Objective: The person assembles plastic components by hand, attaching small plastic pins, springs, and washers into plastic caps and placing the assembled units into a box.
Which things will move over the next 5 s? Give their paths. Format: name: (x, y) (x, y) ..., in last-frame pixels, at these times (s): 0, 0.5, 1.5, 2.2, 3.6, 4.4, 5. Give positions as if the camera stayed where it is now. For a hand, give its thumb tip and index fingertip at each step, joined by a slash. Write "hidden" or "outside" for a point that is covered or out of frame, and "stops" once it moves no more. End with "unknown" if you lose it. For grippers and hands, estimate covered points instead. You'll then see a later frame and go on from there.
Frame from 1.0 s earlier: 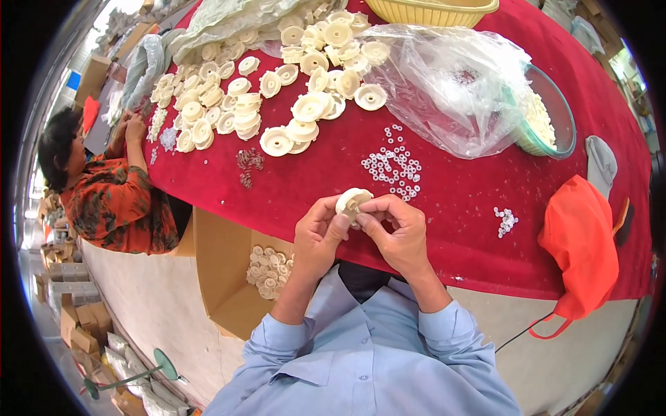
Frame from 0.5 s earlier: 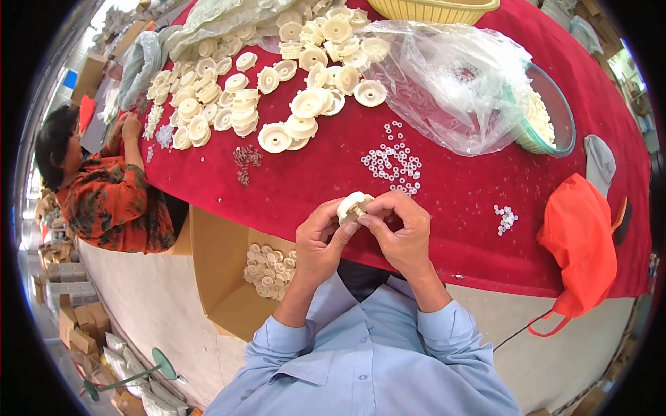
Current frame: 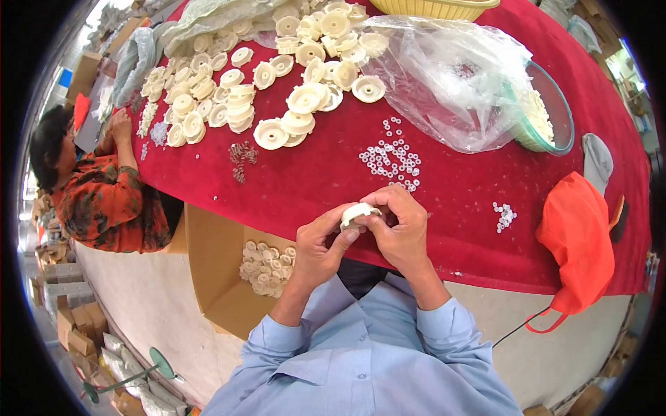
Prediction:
cream plastic cap: (359, 215) (342, 223) (345, 223) (345, 224) (346, 282) (335, 280) (333, 277)
small white plastic washer: hidden hidden hidden (426, 191) (345, 268) (337, 266) hidden
left hand: (356, 229)/(355, 206) (341, 220)/(339, 209) (343, 223)/(340, 207) (343, 223)/(340, 210) (336, 269)/(337, 270) (334, 265)/(331, 257) (340, 272)/(321, 265)
right hand: (365, 215)/(365, 200) (408, 203)/(407, 190) (428, 189)/(428, 179) (432, 190)/(430, 177) (353, 265)/(346, 261) (349, 273)/(339, 259) (342, 282)/(343, 268)

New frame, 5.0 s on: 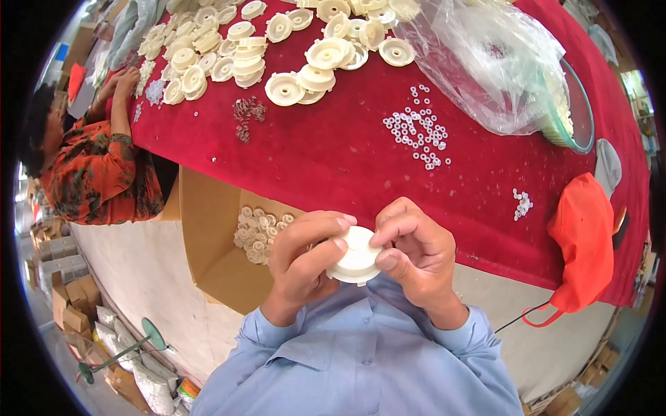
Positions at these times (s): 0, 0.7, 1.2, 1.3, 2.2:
cream plastic cap: (356, 256) (338, 254) hidden hidden hidden
left hand: (361, 249)/(344, 242) (336, 255)/(329, 244) (245, 197)/(236, 186) (257, 176)/(244, 159) (355, 74)/(369, 44)
right hand: (367, 262)/(369, 246) (351, 248)/(354, 243) (361, 227)/(364, 223) (366, 224)/(369, 220) (545, 148)/(543, 149)

